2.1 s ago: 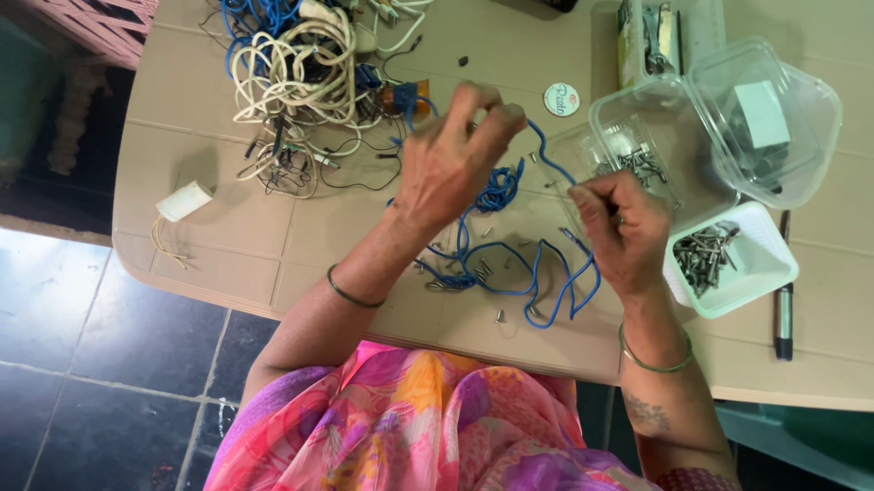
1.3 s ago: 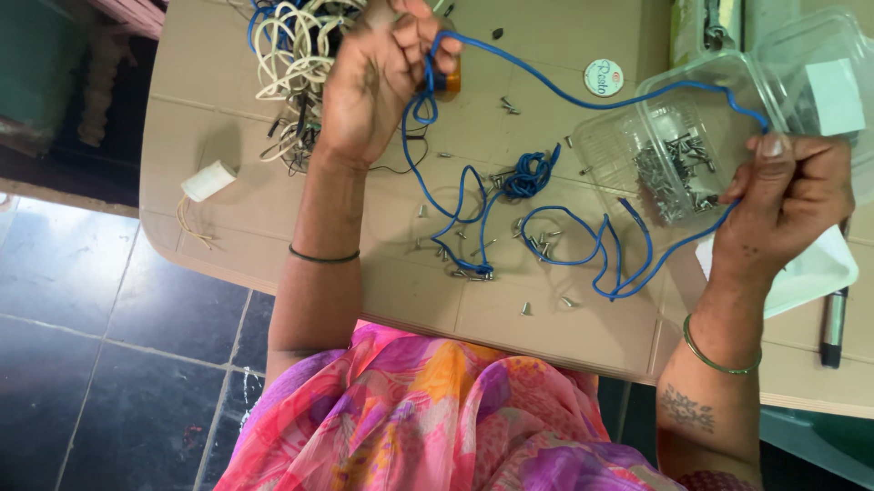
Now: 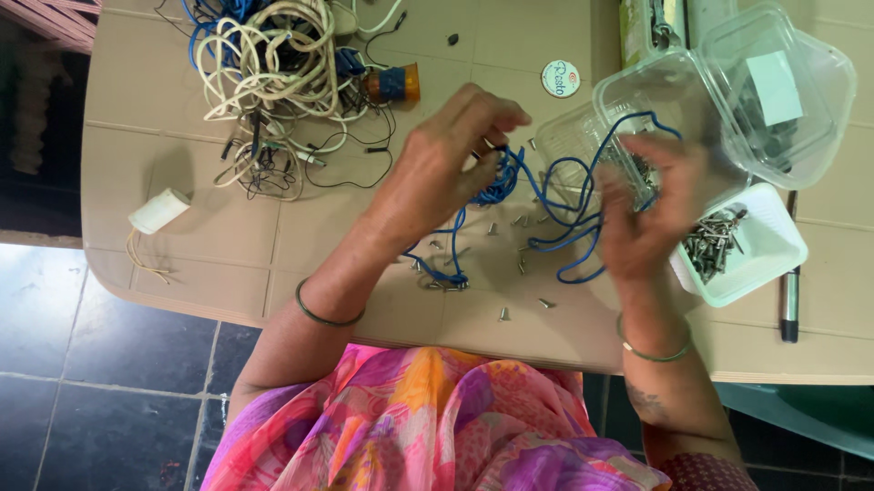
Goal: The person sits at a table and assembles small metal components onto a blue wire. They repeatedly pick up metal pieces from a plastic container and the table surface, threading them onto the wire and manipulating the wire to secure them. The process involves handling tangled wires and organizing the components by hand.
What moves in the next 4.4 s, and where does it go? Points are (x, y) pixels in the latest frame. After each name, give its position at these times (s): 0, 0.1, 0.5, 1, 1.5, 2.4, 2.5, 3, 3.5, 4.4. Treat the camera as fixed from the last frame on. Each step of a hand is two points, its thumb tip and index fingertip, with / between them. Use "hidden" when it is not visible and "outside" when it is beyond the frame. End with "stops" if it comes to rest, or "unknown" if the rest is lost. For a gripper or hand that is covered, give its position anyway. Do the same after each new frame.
knotted blue wire: (508, 180) (520, 174) (528, 189) (535, 181) (519, 179) (520, 178) (521, 176) (518, 184) (499, 187) (486, 182)
left hand: (492, 160)/(519, 116) (503, 167)/(534, 125) (518, 171)/(536, 131) (516, 190)/(519, 158) (494, 124)/(484, 120) (518, 143)/(509, 154) (517, 140)/(507, 151) (518, 161)/(513, 151) (501, 158)/(492, 157) (451, 104)/(449, 87)
right hand: (606, 164)/(632, 144) (548, 195)/(568, 165) (560, 185)/(553, 180) (585, 186)/(613, 179) (580, 193)/(585, 167) (532, 208)/(539, 188) (529, 207)/(542, 195) (641, 172)/(639, 205) (584, 174)/(583, 154) (710, 153)/(681, 181)

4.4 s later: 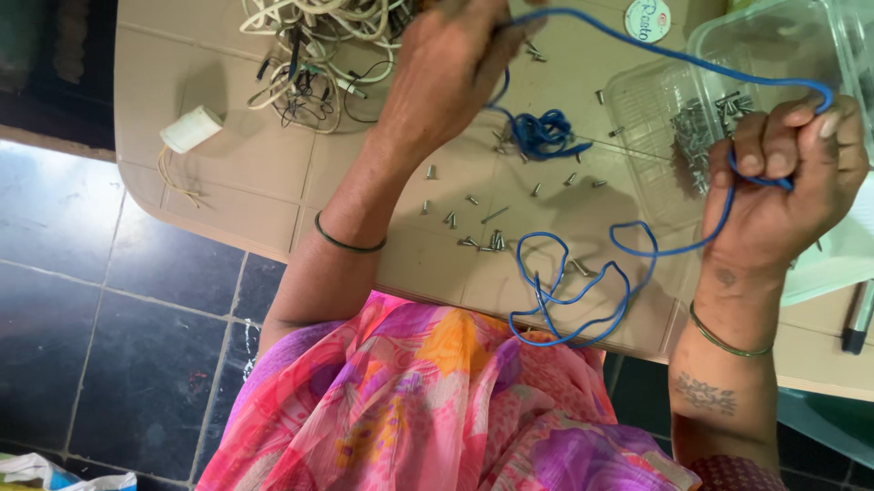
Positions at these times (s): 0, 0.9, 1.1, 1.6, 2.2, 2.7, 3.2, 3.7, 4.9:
knotted blue wire: (546, 134) (620, 117) (633, 146) (612, 160) (614, 152) (669, 172) (599, 176) (544, 154) (489, 133)
left hand: (522, 34)/(524, 12) (458, 10)/outside (549, 96)/(598, 14) (604, 147)/(604, 122) (610, 153)/(623, 134) (652, 177)/(659, 155) (591, 168)/(586, 144) (542, 172)/(527, 135) (430, 122)/(450, 131)
right hand: (827, 125)/(780, 157) (666, 162)/(683, 111) (648, 161)/(663, 115) (618, 180)/(623, 159) (630, 162)/(642, 154) (659, 183)/(692, 167) (657, 166)/(644, 154) (570, 119)/(557, 115) (525, 106)/(518, 93)

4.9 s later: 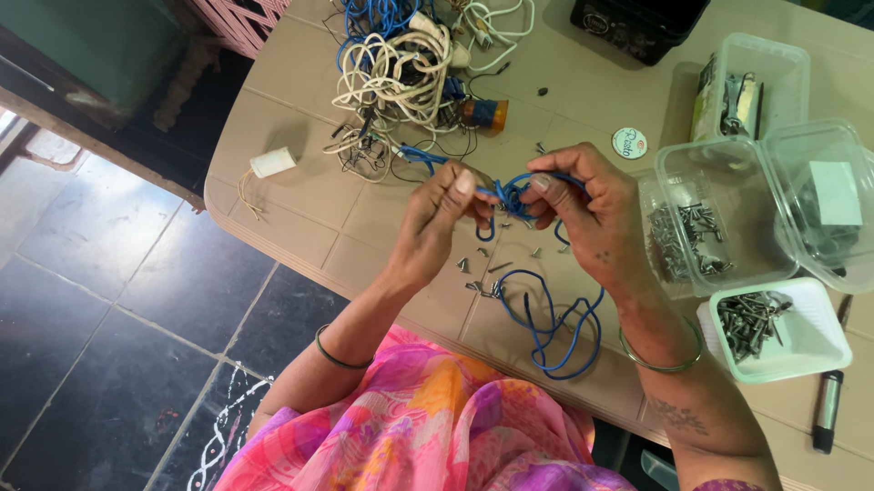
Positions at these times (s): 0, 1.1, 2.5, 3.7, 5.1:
knotted blue wire: (511, 198) (532, 202) (528, 201) (523, 195) (535, 201)
left hand: (469, 183)/(481, 194) (502, 170)/(493, 175) (496, 150)/(492, 141) (441, 107)/(460, 113) (461, 97)/(468, 112)
right hand: (540, 182)/(535, 173) (565, 176)/(544, 183) (565, 194)/(558, 195) (567, 197)/(579, 190) (553, 245)/(609, 229)

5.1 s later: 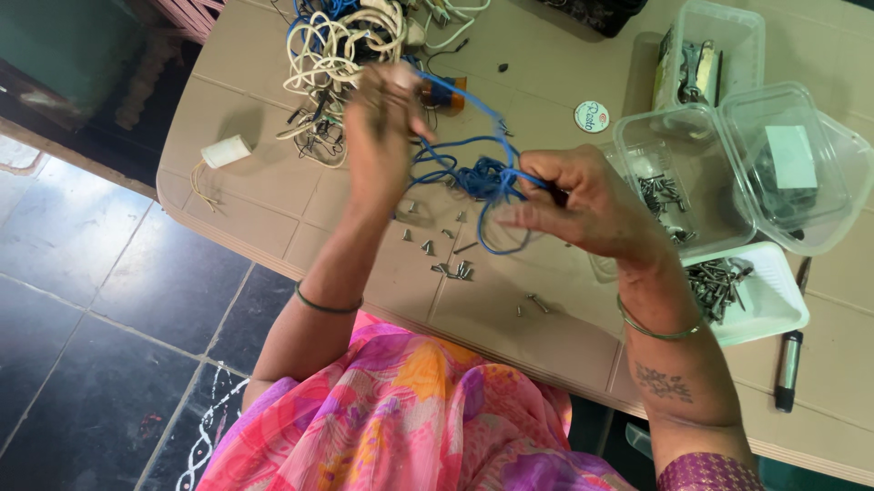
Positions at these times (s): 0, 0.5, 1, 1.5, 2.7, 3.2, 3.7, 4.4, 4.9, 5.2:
knotted blue wire: (489, 177) (489, 192) (482, 179) (483, 185) (488, 153) (499, 170) (505, 169) (463, 171) (513, 180) (510, 177)
left hand: (408, 72)/(419, 89) (490, 164)/(512, 117) (337, 60)/(335, 70) (355, 117)/(350, 99) (197, 102)/(203, 125) (398, 143)/(386, 101) (437, 151)/(441, 155) (156, 67)/(201, 46) (475, 190)/(455, 128) (495, 147)/(488, 141)
right hand: (508, 221)/(563, 202) (515, 194)/(524, 181) (541, 190)/(542, 189) (547, 164)/(558, 161) (759, 75)/(751, 114) (609, 101)/(603, 125) (642, 82)/(629, 106) (622, 103)/(635, 85) (599, 125)/(607, 105) (565, 142)/(564, 121)

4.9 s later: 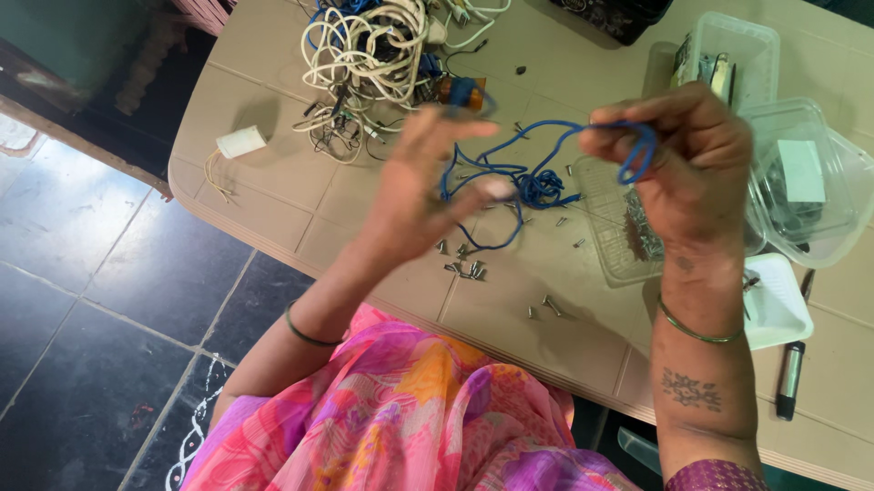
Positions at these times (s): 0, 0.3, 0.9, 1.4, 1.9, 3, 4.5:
knotted blue wire: (539, 184) (537, 181) (557, 117) (470, 48) (551, 72) (481, 129) (516, 167)
left hand: (500, 192)/(486, 130) (525, 151)/(517, 144) (179, 43)/(192, 45) (8, 63)/(61, 83) (370, 61)/(356, 66) (467, 89)/(486, 88) (521, 144)/(513, 125)
right hand: (630, 133)/(639, 114) (595, 148)/(595, 128) (708, 84)/(699, 100) (670, 89)/(675, 102) (701, 83)/(669, 97) (549, 153)/(573, 111) (559, 154)/(569, 135)

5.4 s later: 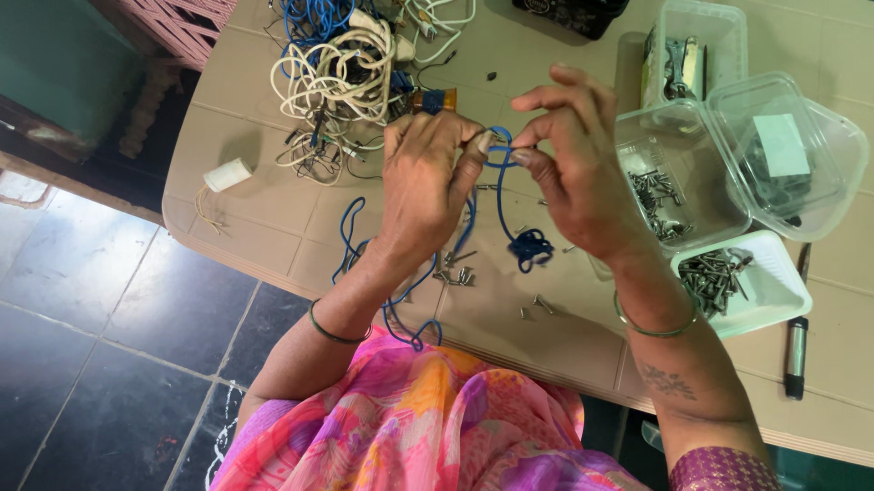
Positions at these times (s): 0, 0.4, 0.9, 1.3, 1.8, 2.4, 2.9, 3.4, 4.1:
knotted blue wire: (497, 157) (490, 161) (497, 156) (490, 176) (501, 163) (487, 189) (481, 168) (498, 185) (492, 169)
left hand: (486, 145)/(477, 143) (483, 152)/(471, 150) (477, 138)/(476, 142) (481, 143)/(475, 144) (469, 147)/(467, 146) (476, 147)/(477, 139) (441, 122)/(441, 120) (489, 201)/(488, 163) (482, 176)/(487, 159)
right hand: (515, 153)/(525, 140) (505, 171)/(515, 152) (520, 157)/(526, 151) (549, 169)/(538, 170) (641, 120)/(606, 147) (520, 176)/(514, 197) (597, 156)/(566, 169) (581, 148)/(552, 165) (614, 124)/(586, 160)

